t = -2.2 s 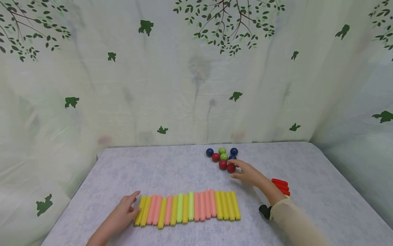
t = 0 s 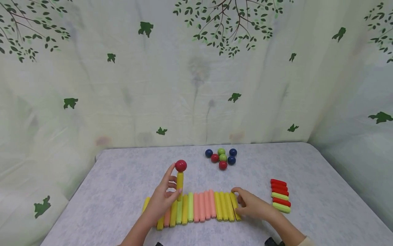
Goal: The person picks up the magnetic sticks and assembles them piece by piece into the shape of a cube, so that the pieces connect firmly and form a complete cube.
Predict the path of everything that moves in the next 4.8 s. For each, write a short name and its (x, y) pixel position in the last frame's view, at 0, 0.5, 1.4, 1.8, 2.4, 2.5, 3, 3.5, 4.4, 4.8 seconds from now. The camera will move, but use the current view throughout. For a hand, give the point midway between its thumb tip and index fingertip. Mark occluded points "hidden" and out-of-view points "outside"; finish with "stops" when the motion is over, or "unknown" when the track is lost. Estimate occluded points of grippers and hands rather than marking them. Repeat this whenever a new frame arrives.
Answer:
long yellow magnetic stick: (180, 186) (180, 187) (193, 198) (187, 202) (177, 201) stops
long yellow magnetic stick: (236, 206) (226, 179) (205, 174) (204, 175) (194, 170) stops
long yellow magnetic stick: (230, 207) (230, 207) (230, 207) (230, 207) (230, 207) (230, 207) (230, 207) (230, 207) (235, 209) (224, 187)
red magnetic ball: (181, 165) (182, 166) (183, 178) (182, 179) (173, 177) stops
red magnetic ball: (223, 165) (223, 165) (223, 165) (223, 165) (223, 165) (223, 165) (223, 163) (214, 165) stops
left hand: (174, 176) (174, 177) (184, 178) (188, 176) (179, 173) stops
right hand: (225, 200) (219, 181) (198, 173) (197, 175) (215, 161) (215, 164) (214, 162) (208, 164) (221, 200) (214, 181)

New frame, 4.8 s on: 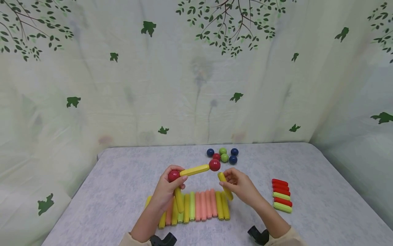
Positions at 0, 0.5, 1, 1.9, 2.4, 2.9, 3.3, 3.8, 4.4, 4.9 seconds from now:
long yellow magnetic stick: (179, 199) (187, 195) (199, 184) stops
long yellow magnetic stick: (195, 170) (196, 166) (191, 162) (189, 169) (186, 173) stops
long yellow magnetic stick: (225, 186) (225, 169) (218, 154) (206, 157) (203, 155) (201, 154) (202, 154) (201, 157) (202, 162) (202, 162)
red magnetic ball: (174, 176) (177, 175) (179, 177) (182, 184) (182, 187) (182, 187) (182, 187) (182, 187) (182, 187) hidden
red magnetic ball: (214, 165) (214, 155) (201, 146) (194, 157) (190, 156) (190, 156) (189, 156) (188, 156) (187, 160) (187, 160)
blue magnetic ball: (233, 160) (233, 160) (233, 160) (233, 160) (233, 160) (233, 156) (226, 151) (215, 156) (215, 164) (216, 164)
left hand: (180, 173) (180, 171) (182, 169) (182, 173) (192, 155) (192, 155) (191, 155) (186, 156) (189, 175) (190, 186)
right hand: (215, 180) (214, 164) (211, 153) (201, 155) (200, 154) (221, 155) (218, 151) (209, 155) (212, 164) (220, 161)

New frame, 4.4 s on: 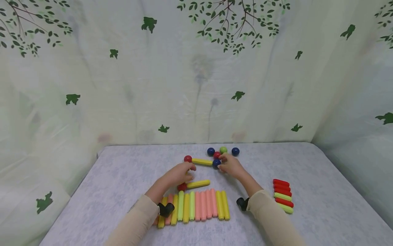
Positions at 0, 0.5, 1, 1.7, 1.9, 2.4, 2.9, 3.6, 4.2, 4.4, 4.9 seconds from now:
long yellow magnetic stick: (198, 184) (199, 186) (199, 186) (200, 182) (200, 182) (200, 186) (200, 186) (203, 188) (211, 191) stops
long yellow magnetic stick: (185, 172) (185, 172) (185, 172) (186, 169) (186, 169) (186, 170) (186, 170) (187, 174) (194, 177) stops
long yellow magnetic stick: (225, 206) (225, 206) (225, 206) (225, 206) (225, 206) (233, 207) (221, 175) (219, 173) (226, 176) stops
red magnetic ball: (182, 187) hidden hidden hidden hidden hidden (182, 186) (185, 189) (194, 192) stops
green magnetic ball: (225, 157) (225, 157) (228, 161) (216, 179) (216, 179) (216, 185) (216, 185) (220, 187) (229, 190) stops
left hand: (189, 174) (190, 186) (190, 186) (191, 183) (192, 183) (191, 184) (180, 183) (182, 185) (189, 187) (176, 184) (143, 203)
right hand: (212, 163) (221, 160) (219, 161) (208, 177) (210, 177) (220, 197) (214, 168) (212, 167) (221, 169) (232, 171) (268, 209)

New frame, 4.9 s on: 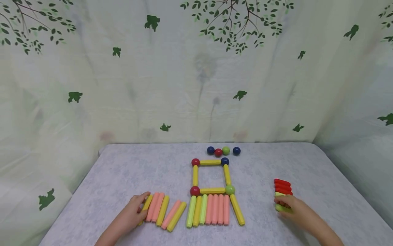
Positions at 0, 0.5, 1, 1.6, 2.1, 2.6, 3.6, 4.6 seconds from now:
long yellow magnetic stick: (146, 207) (148, 193) (182, 172) (210, 169) (210, 168) (206, 169) (208, 172) (208, 172)
long pink magnetic stick: (152, 207) (152, 207) (152, 207) (152, 207) (152, 207) (152, 207) (152, 207) (154, 194)
short light green magnetic stick: (283, 208) (264, 193) (228, 180) (222, 181) (222, 180) (220, 182) stops
left hand: (144, 201) (145, 184) (175, 166) (200, 163) (197, 161) (193, 165) (180, 169) (152, 185)
right hand: (269, 209) (254, 193) (219, 177) (213, 180) (208, 174) (203, 171) (215, 158) (229, 148)

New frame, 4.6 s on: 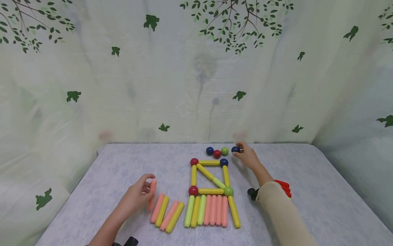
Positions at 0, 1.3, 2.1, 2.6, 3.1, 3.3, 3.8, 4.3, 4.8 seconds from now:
long yellow magnetic stick: (234, 212) (234, 212) (235, 211) (239, 201) (229, 178) (215, 170) (211, 169) (211, 175) (210, 175)
long pink magnetic stick: (152, 195) (194, 182) stops
blue magnetic ball: (236, 150) (194, 167) (193, 168) (192, 168) (192, 168) (193, 168) (192, 169) stops
left hand: (150, 185) (191, 166) (190, 167) (190, 167) (190, 167) (191, 167) (198, 169) (197, 173) (197, 174)
right hand: (228, 148) (190, 166) (223, 205) (226, 199) (216, 178) (207, 170) (210, 158) (219, 148) (220, 147)

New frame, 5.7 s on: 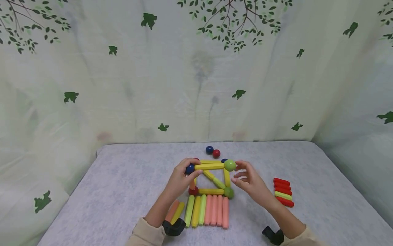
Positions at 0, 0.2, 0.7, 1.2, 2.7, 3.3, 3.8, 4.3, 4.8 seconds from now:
long yellow magnetic stick: (211, 191) (211, 191) (211, 191) (211, 191) (217, 185) stops
long yellow magnetic stick: (227, 178) (227, 178) (227, 178) (227, 178) (230, 170) stops
long yellow magnetic stick: (209, 167) (210, 166) (210, 167) (211, 168) (217, 159) (219, 162) stops
long pink magnetic stick: (192, 183) (193, 183) (192, 183) (193, 183) (199, 175) stops
long pink magnetic stick: (225, 213) (225, 213) (232, 218) (231, 182) (235, 173) stops
short light green magnetic stick: (219, 184) (219, 184) (219, 184) (219, 184) (223, 177) stops
red magnetic ball: (193, 191) (193, 191) (193, 191) (193, 191) (200, 187) stops
blue magnetic ball: (190, 169) (190, 168) (190, 169) (190, 169) (197, 160) (199, 163) stops
green magnetic ball: (229, 193) (229, 193) (229, 193) (229, 193) (233, 185) stops
green magnetic ball: (230, 165) (230, 165) (230, 166) (231, 167) (236, 158) (239, 162) stops
left hand: (196, 167) (196, 167) (196, 167) (196, 168) (193, 165) (195, 164) (193, 163) (158, 188) (156, 207)
right hand: (225, 172) (219, 199) (218, 206) (224, 174) (229, 162) (232, 163) (235, 163) (266, 192) (276, 208)

